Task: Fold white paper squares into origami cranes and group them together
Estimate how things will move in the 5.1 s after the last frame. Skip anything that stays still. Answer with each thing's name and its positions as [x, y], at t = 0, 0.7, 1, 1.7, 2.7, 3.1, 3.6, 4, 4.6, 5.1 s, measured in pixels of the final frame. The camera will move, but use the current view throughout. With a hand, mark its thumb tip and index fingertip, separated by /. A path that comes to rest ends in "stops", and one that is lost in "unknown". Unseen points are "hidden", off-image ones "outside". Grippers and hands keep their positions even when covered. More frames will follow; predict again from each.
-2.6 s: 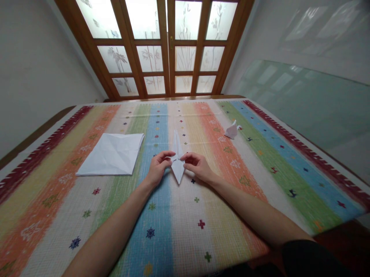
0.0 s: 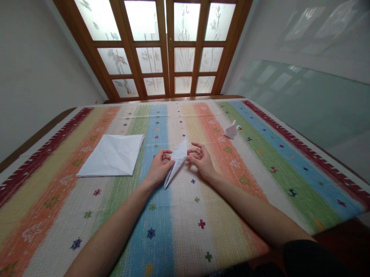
white origami crane: [178, 159] [182, 153] [184, 153] [184, 154] [176, 152] [176, 153] [179, 160] stops
left hand: [176, 162]/[173, 154] [178, 161]/[177, 159] [176, 160]/[175, 160] [178, 164]/[182, 157] [181, 158]/[175, 160] [181, 158]/[174, 162] [180, 159]/[174, 158] [176, 158]/[170, 151] [176, 164]/[177, 159] [177, 163]/[178, 160]
right hand: [186, 158]/[191, 145] [181, 163]/[185, 157] [180, 163]/[184, 161] [181, 164]/[177, 161] [181, 167]/[178, 158] [184, 164]/[179, 158] [181, 159]/[187, 153] [181, 160]/[182, 158] [186, 162]/[182, 158] [185, 162]/[183, 159]

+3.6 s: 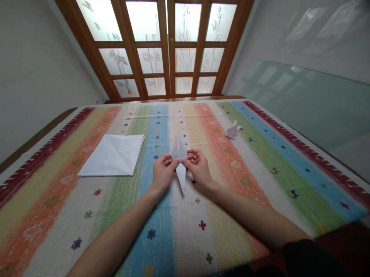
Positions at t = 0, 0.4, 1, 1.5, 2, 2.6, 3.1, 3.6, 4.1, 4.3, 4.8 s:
white origami crane: [180, 160] [179, 161] [180, 161] [181, 161] [181, 162] [180, 157] [172, 160] [175, 163] [179, 156] [179, 156] [174, 165]
left hand: [181, 159]/[175, 159] [176, 159]/[170, 151] [177, 164]/[178, 160] [178, 164]/[178, 161] [179, 162]/[177, 163] [182, 164]/[178, 160] [174, 158]/[175, 161] [178, 160]/[178, 160] [180, 164]/[180, 168] [182, 163]/[179, 163] [175, 158]/[172, 163]
right hand: [182, 159]/[188, 153] [182, 160]/[183, 158] [187, 163]/[183, 158] [186, 163]/[184, 159] [183, 161]/[186, 159] [181, 163]/[181, 160] [179, 173]/[172, 162] [181, 169]/[175, 168] [183, 162]/[186, 163] [181, 163]/[186, 157] [176, 171]/[179, 171]

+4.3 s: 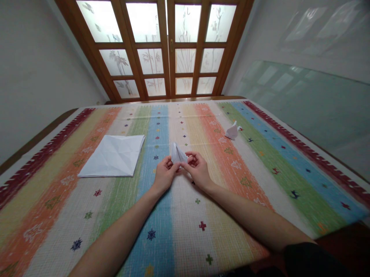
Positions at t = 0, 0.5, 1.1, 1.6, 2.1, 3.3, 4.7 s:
white origami crane: [179, 156] [174, 166] [175, 169] [174, 167] [179, 159] [182, 157] [181, 163]
left hand: [182, 163]/[179, 163] [175, 159]/[172, 163] [170, 155]/[172, 159] [166, 153]/[168, 156] [186, 168]/[178, 164] [184, 166]/[179, 161] [180, 164]/[181, 165]
right hand: [181, 164]/[186, 157] [176, 171]/[179, 171] [179, 175]/[180, 176] [177, 175]/[180, 179] [179, 169]/[185, 166] [182, 166]/[186, 162] [182, 164]/[179, 159]

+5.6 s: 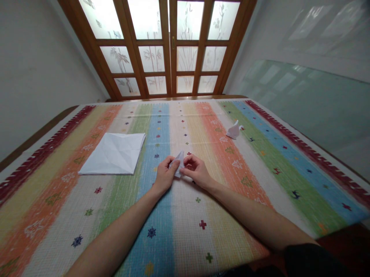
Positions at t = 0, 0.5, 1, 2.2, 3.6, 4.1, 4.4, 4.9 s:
left hand: [179, 161]/[178, 165] [186, 166]/[178, 170] [179, 163]/[176, 170] [171, 165]/[169, 164] [178, 165]/[181, 163] [176, 163]/[182, 164] [175, 162]/[180, 162] [174, 162]/[180, 160]
right hand: [179, 170]/[185, 165] [179, 171]/[181, 163] [180, 172]/[183, 169] [194, 152]/[195, 157] [189, 160]/[193, 157] [195, 155]/[194, 157] [187, 161]/[187, 161] [189, 160]/[186, 160]

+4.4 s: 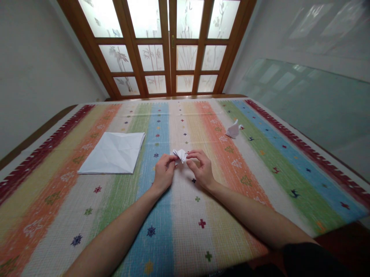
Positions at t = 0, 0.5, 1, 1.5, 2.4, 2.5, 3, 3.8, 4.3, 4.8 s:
white origami crane: [181, 156] [181, 156] [180, 156] [182, 157] [181, 153] [180, 153] [173, 157] [178, 169] [182, 163] [181, 163]
left hand: [174, 161]/[179, 161] [174, 161]/[179, 160] [173, 162]/[180, 160] [173, 160]/[176, 156] [167, 154]/[161, 152] [167, 154]/[161, 153] [171, 155]/[163, 147] [181, 162]/[181, 163] [184, 166]/[182, 162] [177, 162]/[177, 163]
right hand: [187, 161]/[187, 160] [189, 160]/[185, 160] [188, 163]/[181, 161] [184, 157]/[186, 162] [196, 147]/[194, 152] [196, 146]/[194, 151] [184, 159]/[184, 162] [184, 164]/[180, 158] [186, 157]/[187, 161] [195, 152]/[192, 152]

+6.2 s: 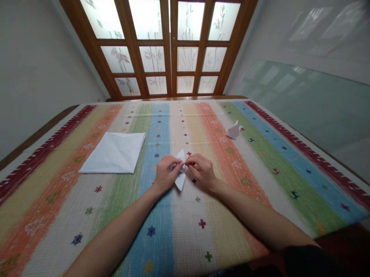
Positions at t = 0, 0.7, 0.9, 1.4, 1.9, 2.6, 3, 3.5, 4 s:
white origami crane: [180, 168] [182, 169] [185, 163] [226, 135] stops
white paper square: [115, 152] [115, 152] [115, 152] [115, 152] [115, 152] [116, 153] [113, 151] [156, 155] [182, 175]
left hand: [183, 163]/[183, 166] [183, 166]/[178, 163] [178, 162]/[175, 157] [177, 163]/[176, 160] [168, 158]/[167, 151] [121, 175]/[122, 171] [107, 171]/[110, 170] [147, 173]/[151, 174] [173, 215]/[180, 180]
right hand: [189, 163]/[186, 167] [187, 162]/[187, 165] [192, 157]/[191, 159] [229, 134]/[232, 135] [231, 139]/[235, 139] [233, 137]/[236, 138] [235, 137]/[238, 139] [196, 173]/[200, 156] [201, 182]/[191, 175]

